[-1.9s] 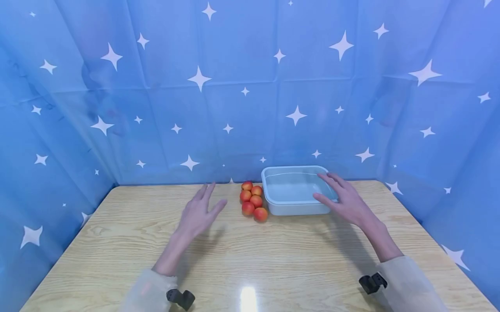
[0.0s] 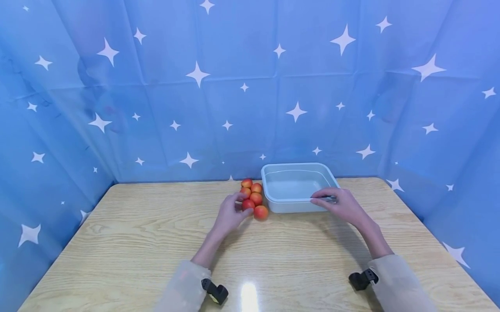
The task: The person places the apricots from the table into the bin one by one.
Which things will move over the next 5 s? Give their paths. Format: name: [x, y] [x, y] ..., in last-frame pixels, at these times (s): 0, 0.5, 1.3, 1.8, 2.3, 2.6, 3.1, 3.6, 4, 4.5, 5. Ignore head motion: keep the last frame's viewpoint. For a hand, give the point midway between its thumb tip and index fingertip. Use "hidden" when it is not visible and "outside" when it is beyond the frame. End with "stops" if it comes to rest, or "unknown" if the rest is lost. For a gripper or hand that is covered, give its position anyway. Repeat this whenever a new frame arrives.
red-orange apricot: [248, 205] [249, 206] [246, 198] [251, 190] [260, 183] [266, 182] [279, 183] [283, 192] [302, 198] [302, 198] hidden
left hand: [257, 202] [258, 204] [255, 196] [259, 188] [266, 182] [273, 180] [285, 182] [288, 186] [287, 185] [282, 184] [276, 188]

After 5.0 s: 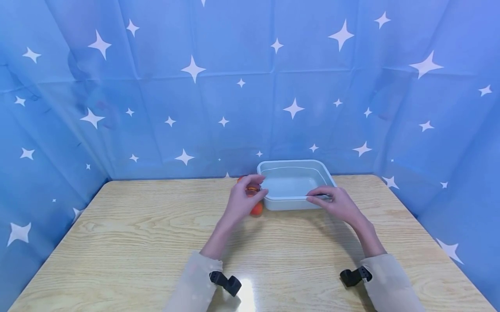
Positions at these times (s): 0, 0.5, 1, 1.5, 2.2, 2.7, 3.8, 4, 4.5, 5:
red-orange apricot: [256, 210] [256, 210] [256, 210] [256, 210] [256, 210] [256, 208] [252, 187] [253, 185] [261, 179] [271, 178]
left hand: [273, 185] [266, 191] [263, 198] [264, 203] [265, 210] [265, 209] [259, 185] [261, 182] [269, 178] [279, 177]

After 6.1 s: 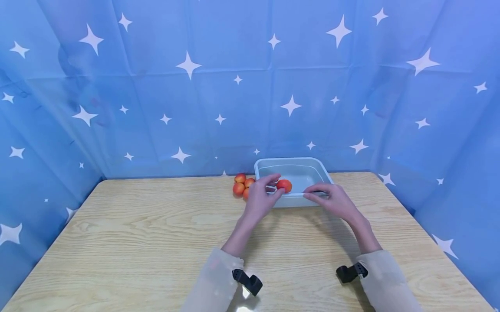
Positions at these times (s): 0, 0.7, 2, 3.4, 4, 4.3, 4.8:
red-orange apricot: [284, 186] [308, 179] stops
left hand: [290, 183] [287, 180] [265, 182] [259, 193] [260, 200] stops

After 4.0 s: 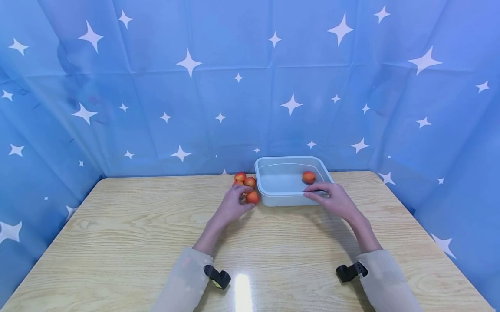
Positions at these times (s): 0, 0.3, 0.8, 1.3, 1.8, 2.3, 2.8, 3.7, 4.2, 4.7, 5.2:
red-orange apricot: [252, 198] [253, 201] [252, 199] [249, 194] [249, 187] [252, 180] [258, 175] [276, 176] [281, 181] [285, 186] [290, 191]
left hand: [260, 199] [261, 201] [260, 199] [257, 194] [257, 188] [260, 181] [265, 175] [283, 176] [288, 181] [288, 179] [280, 173]

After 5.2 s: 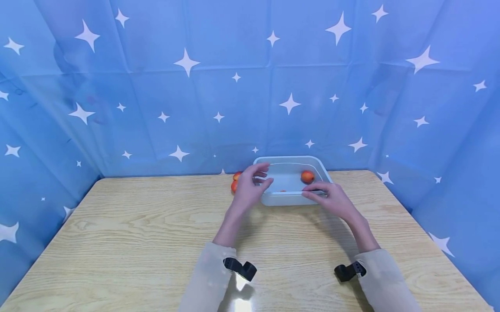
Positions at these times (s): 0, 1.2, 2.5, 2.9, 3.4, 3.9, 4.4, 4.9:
red-orange apricot: [234, 187] hidden [238, 187] [237, 188] [236, 184] [239, 178] [244, 173] [255, 171]
left hand: [278, 172] [256, 171] [247, 185] [246, 186] [244, 183] [247, 177] [252, 172] [263, 171]

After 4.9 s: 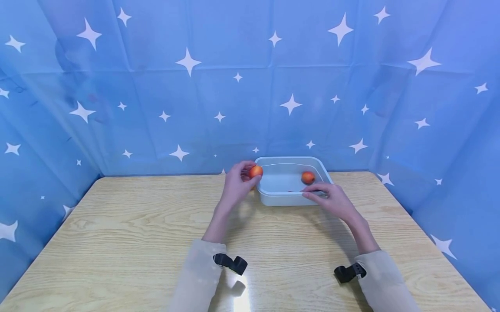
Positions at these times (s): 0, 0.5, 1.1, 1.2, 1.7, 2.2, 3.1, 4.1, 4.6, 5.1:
red-orange apricot: [256, 172] [267, 175] [277, 179] [279, 179] [274, 185] [270, 191] stops
left hand: [264, 172] [275, 175] [287, 179] [288, 178] [289, 175] [278, 171] [260, 170] [257, 181] [260, 186] [261, 190]

